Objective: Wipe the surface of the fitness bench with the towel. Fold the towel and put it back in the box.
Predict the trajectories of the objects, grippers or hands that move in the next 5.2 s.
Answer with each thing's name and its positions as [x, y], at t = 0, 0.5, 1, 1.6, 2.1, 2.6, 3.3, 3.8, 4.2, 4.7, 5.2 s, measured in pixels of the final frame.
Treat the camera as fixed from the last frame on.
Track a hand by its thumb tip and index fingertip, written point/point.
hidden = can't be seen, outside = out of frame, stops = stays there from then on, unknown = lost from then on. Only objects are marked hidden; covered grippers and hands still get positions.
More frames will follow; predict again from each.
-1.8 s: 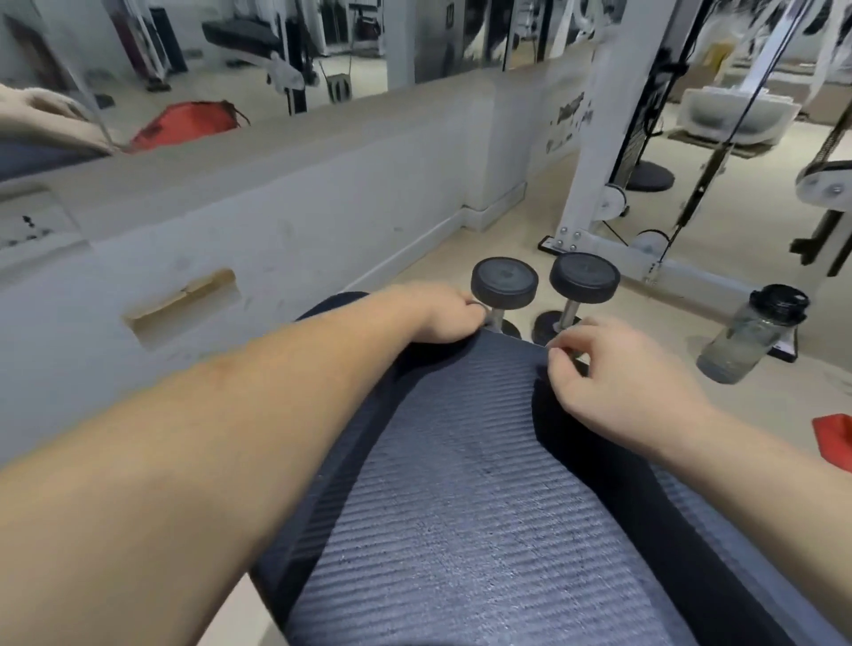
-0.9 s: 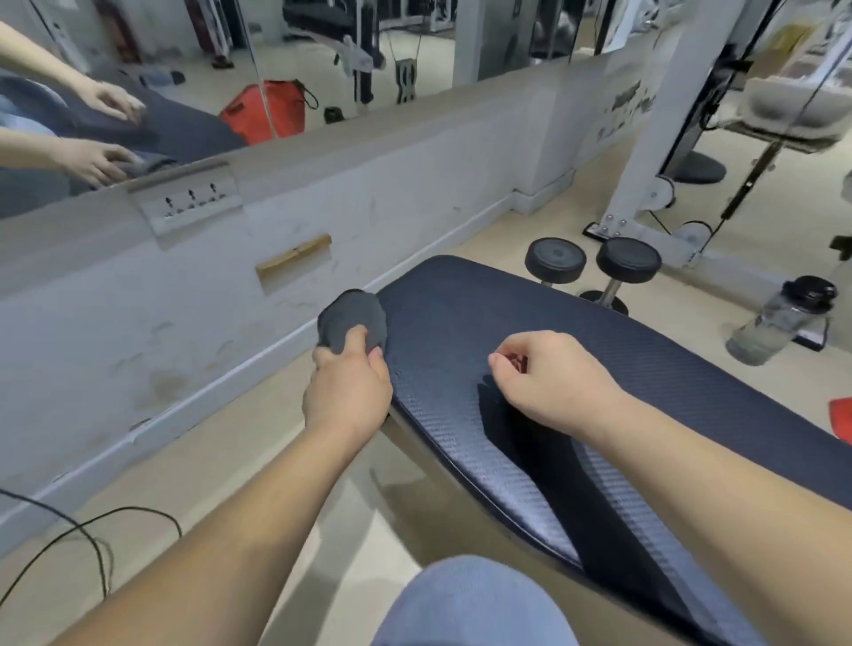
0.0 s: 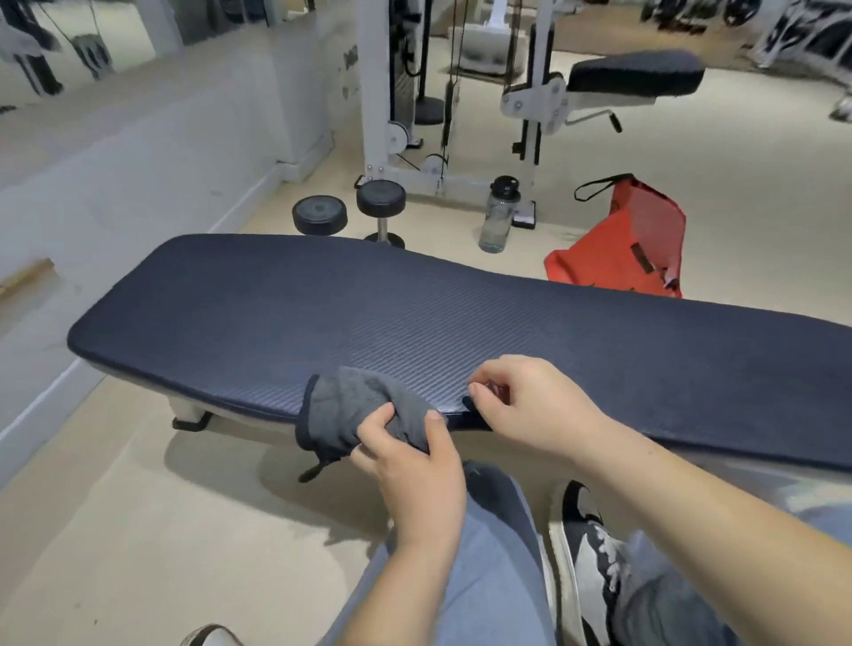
dark gray towel: [357, 410] [598, 422] [770, 437] outside outside [686, 331] [529, 311] [407, 283] [256, 267] [261, 271] [393, 355]
left hand: [435, 416]/[395, 408] [686, 434]/[634, 421] [821, 447]/[793, 434] [848, 394]/[843, 386] [703, 307]/[682, 313] [681, 299]/[669, 306] [425, 285]/[426, 282] [334, 266]/[341, 262] [203, 284]/[220, 270] [160, 297]/[180, 274] [332, 334]/[356, 296]
right hand: [474, 384]/[469, 396] [679, 467]/[671, 468] [809, 432]/[797, 479] outside outside [680, 277]/[669, 290] [512, 263]/[519, 278] [393, 232]/[407, 248] [224, 228]/[242, 230] [213, 292]/[228, 294] [396, 305]/[386, 328]

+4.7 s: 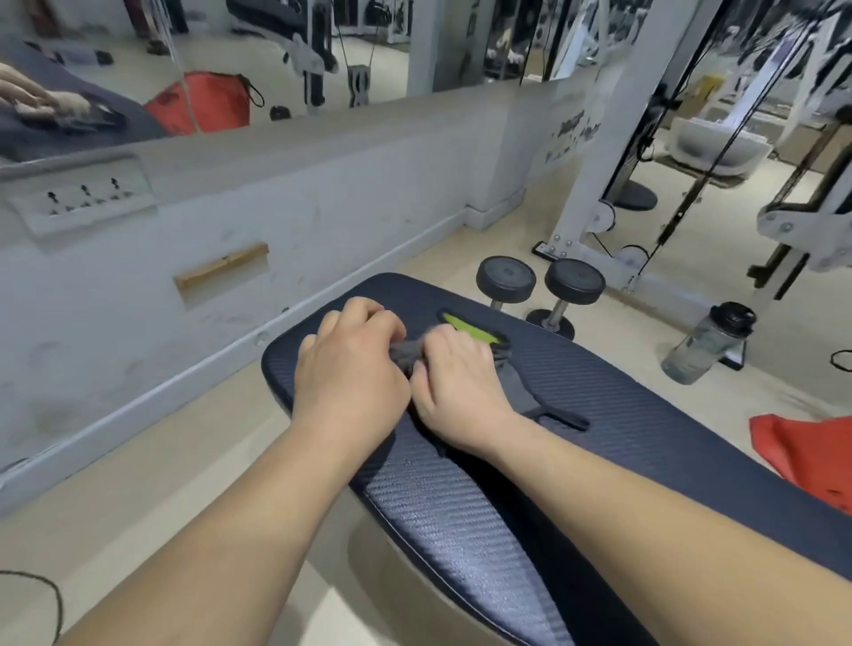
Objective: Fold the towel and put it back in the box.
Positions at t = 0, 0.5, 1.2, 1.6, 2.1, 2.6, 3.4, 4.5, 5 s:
dark gray towel: [486, 366] outside outside outside hidden hidden hidden hidden hidden
left hand: [376, 362]/[402, 339] [635, 580]/[670, 510] outside outside unknown
right hand: [421, 366]/[429, 369] [725, 549]/[701, 583] outside outside unknown

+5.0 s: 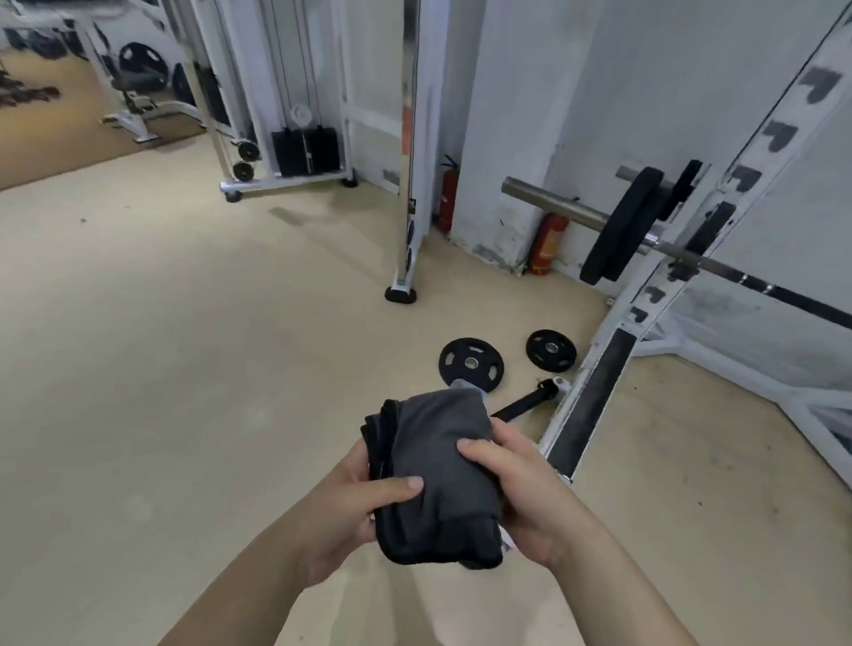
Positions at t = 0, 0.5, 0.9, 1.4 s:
dark gray towel: [437, 477] [477, 352] [464, 379] [460, 400]
left hand: [421, 487]/[418, 434] [467, 347]/[463, 339] [456, 373]/[456, 367] [453, 397]/[455, 391]
right hand: [463, 446]/[452, 427] [501, 345]/[496, 342] [480, 381]/[476, 382] [471, 400]/[471, 400]

